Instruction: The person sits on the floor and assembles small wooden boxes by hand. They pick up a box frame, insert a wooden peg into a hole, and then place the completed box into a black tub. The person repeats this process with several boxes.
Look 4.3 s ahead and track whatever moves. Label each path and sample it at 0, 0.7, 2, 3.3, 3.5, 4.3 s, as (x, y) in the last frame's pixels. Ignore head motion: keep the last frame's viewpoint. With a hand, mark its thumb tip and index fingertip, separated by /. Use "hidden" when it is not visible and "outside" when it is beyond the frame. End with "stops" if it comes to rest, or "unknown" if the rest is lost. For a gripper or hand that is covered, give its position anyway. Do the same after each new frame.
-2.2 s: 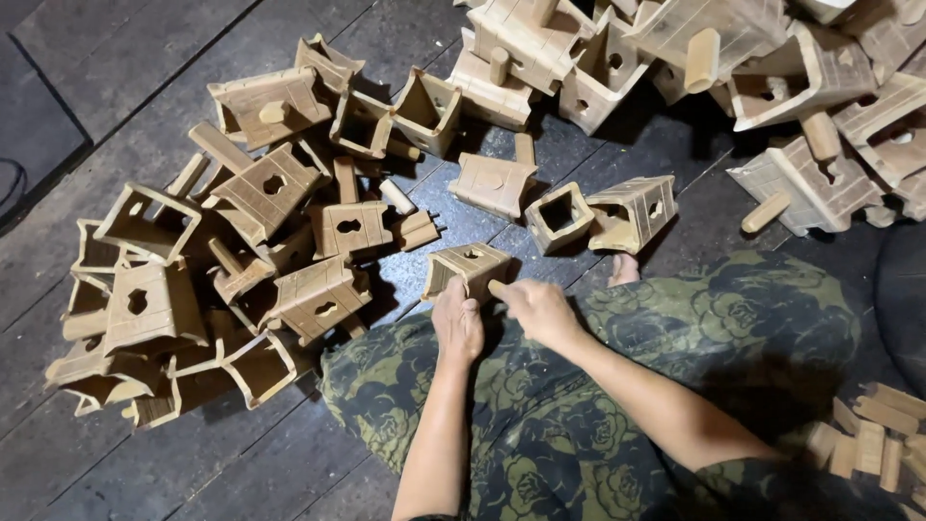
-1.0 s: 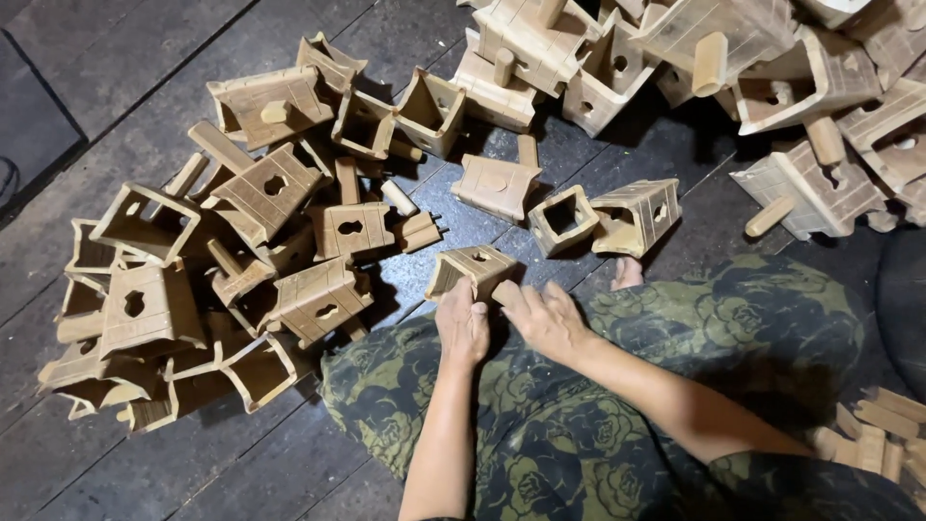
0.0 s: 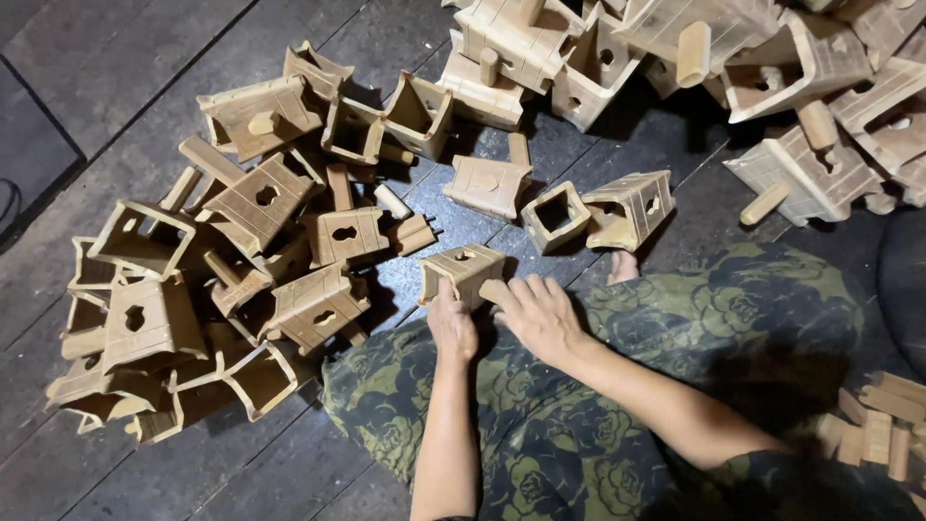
tapered wooden box frame: (462, 274) (464, 272) (478, 266) (501, 313) (487, 288) (501, 308)
wooden peg: (493, 291) (498, 284) (522, 279) (506, 264) (500, 251) (506, 262)
left hand: (455, 300)/(466, 288) (479, 301)/(471, 286) (500, 297)/(479, 268) (498, 315)/(475, 294) (498, 304)/(470, 294) (491, 306)/(475, 288)
right hand: (492, 304)/(497, 287) (500, 292)/(506, 280) (523, 258)/(519, 283) (494, 283)/(486, 256) (482, 263)/(486, 245) (499, 286)/(484, 250)

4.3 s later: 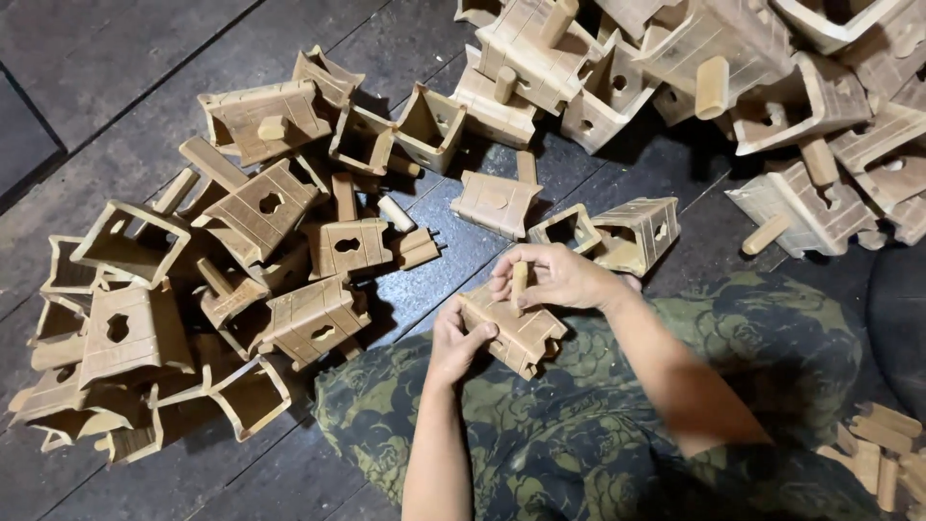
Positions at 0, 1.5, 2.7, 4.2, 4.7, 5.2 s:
tapered wooden box frame: (511, 327) (516, 328) (509, 315) (513, 306) (530, 335) (507, 301)
wooden peg: (519, 282) (516, 280) (511, 275) (522, 257) (530, 281) (516, 261)
left hand: (501, 325)/(484, 306) (505, 324)/(488, 307) (502, 320)/(481, 311) (536, 327)/(486, 317) (518, 348)/(495, 309) (520, 319)/(479, 310)
right hand: (512, 306)/(497, 269) (509, 295)/(496, 264) (500, 292)/(487, 258) (514, 228)/(509, 240) (499, 270)/(496, 275) (490, 250)/(487, 246)

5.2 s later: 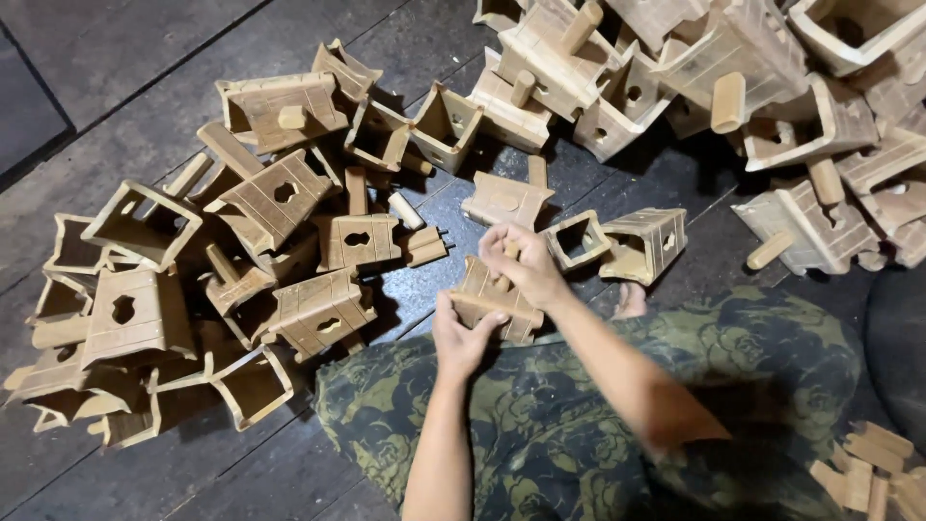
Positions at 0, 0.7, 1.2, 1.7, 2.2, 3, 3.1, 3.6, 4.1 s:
tapered wooden box frame: (496, 301) (498, 316) (510, 338) (504, 301) (501, 302) (265, 297) stops
wooden peg: (509, 260) (512, 265) (517, 285) (513, 252) (500, 259) (228, 226) stops
tapered wooden box frame: (644, 245) (644, 245) (644, 245) (644, 245) (644, 245) (644, 245) (644, 245) (644, 245) (667, 247)
left hand: (513, 316)/(473, 306) (514, 325)/(475, 305) (505, 346)/(490, 313) (520, 323)/(473, 309) (504, 303)/(467, 300) (208, 319)/(129, 352) (219, 313)/(157, 332) (474, 277)/(441, 258) (496, 282)/(474, 257)
right hand: (489, 246)/(485, 243) (502, 230)/(501, 238) (489, 284)/(480, 286) (508, 230)/(501, 239) (540, 223)/(521, 214) (626, 298)/(616, 287) (647, 301)/(642, 289) (657, 287)/(669, 267) (678, 248)/(687, 220)

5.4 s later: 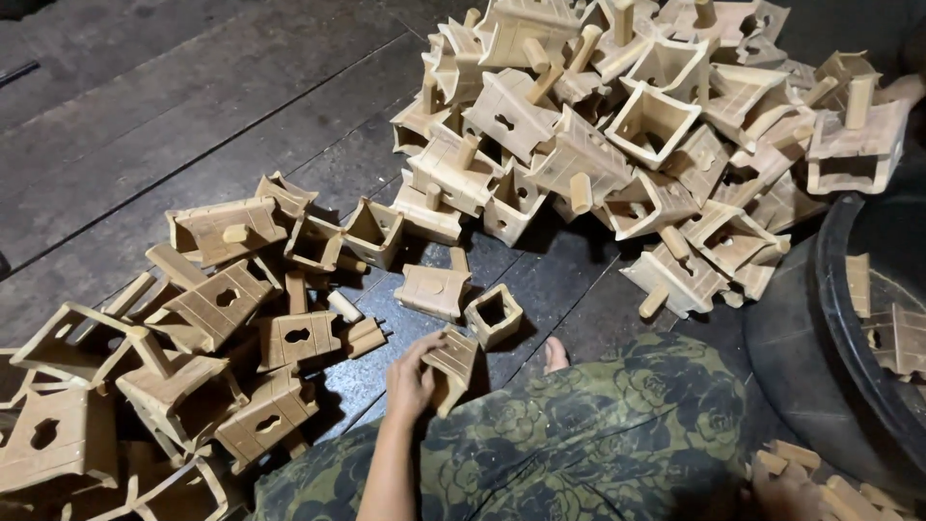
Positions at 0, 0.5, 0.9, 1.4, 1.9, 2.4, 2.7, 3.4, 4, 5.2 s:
tapered wooden box frame: (449, 368) (434, 358) (431, 352) (428, 348) (419, 354) (413, 352) (417, 350) (428, 348) stops
left hand: (423, 369)/(441, 344) (403, 360)/(390, 354) (390, 343)/(404, 344) (404, 346)/(410, 345) (398, 344)/(400, 340) (402, 350)/(415, 356) (415, 346)/(421, 364) (433, 352)/(433, 357) (434, 351)/(434, 370) (453, 364)/(441, 379)

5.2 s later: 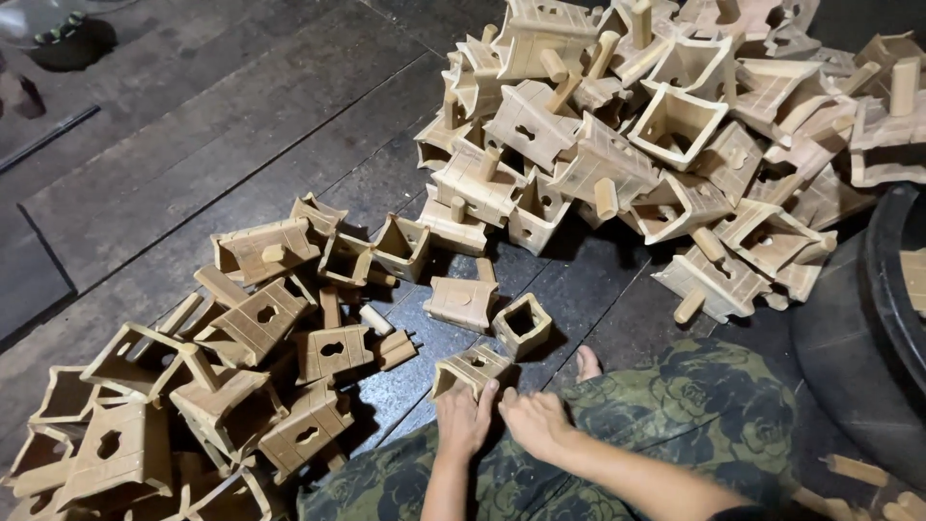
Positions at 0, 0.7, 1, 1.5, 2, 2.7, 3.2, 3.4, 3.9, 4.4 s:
tapered wooden box frame: (472, 372) (472, 373) (472, 372) (471, 372) (465, 373) (459, 366) (459, 366) (458, 366) (452, 377) (455, 386)
left hand: (492, 383)/(480, 399) (490, 378)/(482, 390) (498, 380)/(486, 391) (495, 379)/(482, 397) (484, 379)/(479, 390) (481, 370)/(474, 392) (494, 366)/(476, 397) (484, 374)/(476, 381) (475, 384)/(468, 391) (490, 390)/(474, 419)
right hand: (508, 408)/(517, 415) (508, 410)/(514, 377) (509, 387)/(514, 410) (517, 403)/(514, 393) (507, 405)/(507, 368) (499, 396)/(511, 393) (500, 386)/(513, 395) (501, 390)/(513, 392) (495, 407)/(510, 402) (497, 398)/(510, 422)

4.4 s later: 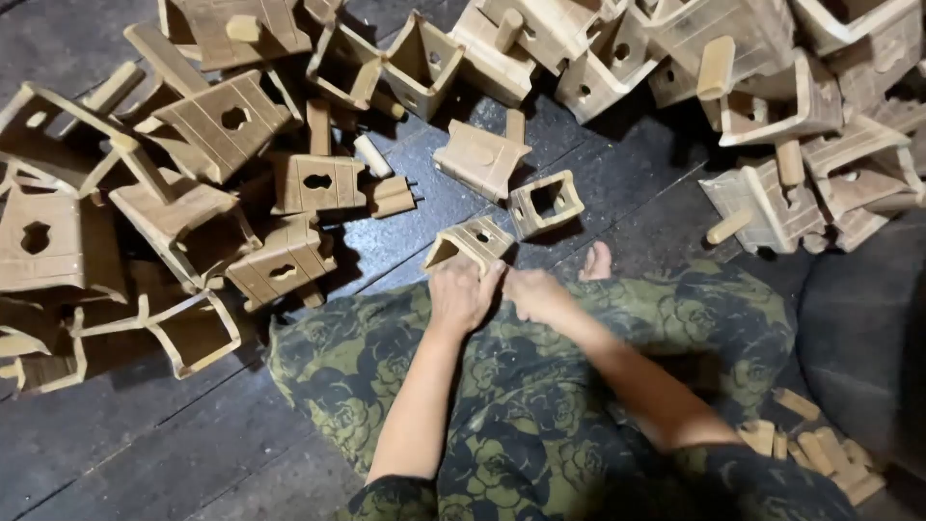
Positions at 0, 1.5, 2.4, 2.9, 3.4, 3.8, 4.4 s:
tapered wooden box frame: (469, 247) (515, 333) (438, 261) (433, 264) (432, 260) (458, 275) (485, 266)
wooden peg: hidden (529, 293) (480, 268) (473, 276) (465, 274) (497, 265) (531, 248)
left hand: (508, 262)/(479, 285) (516, 356)/(507, 311) (466, 287)/(463, 247) (465, 280)/(456, 254) (466, 284)/(450, 264) (465, 307)/(441, 294) (504, 301)/(480, 303)
right hand: (504, 268)/(510, 294) (521, 279)/(504, 290) (502, 265)/(504, 271) (477, 287)/(484, 267) (463, 286)/(479, 290) (481, 284)/(488, 239) (510, 228)/(496, 229)

